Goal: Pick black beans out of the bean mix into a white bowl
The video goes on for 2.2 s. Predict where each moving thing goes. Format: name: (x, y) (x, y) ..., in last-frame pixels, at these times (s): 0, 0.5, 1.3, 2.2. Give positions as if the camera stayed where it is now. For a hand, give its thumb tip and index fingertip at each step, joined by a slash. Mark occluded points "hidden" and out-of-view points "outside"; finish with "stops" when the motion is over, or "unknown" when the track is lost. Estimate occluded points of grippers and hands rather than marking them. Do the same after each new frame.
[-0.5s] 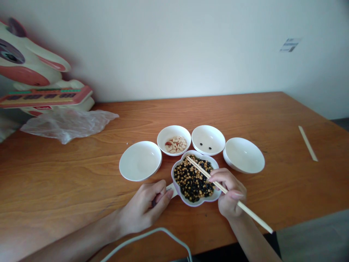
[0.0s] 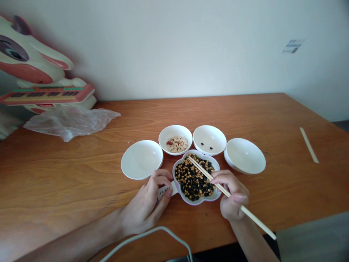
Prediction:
pair of wooden chopsticks: (228, 194) (234, 199) (231, 199) (230, 195)
left hand: (168, 193)/(172, 186) (175, 194)/(177, 163) stops
right hand: (242, 200)/(212, 184) (255, 202)/(218, 190) (251, 196)/(215, 194) (245, 184)/(215, 191)

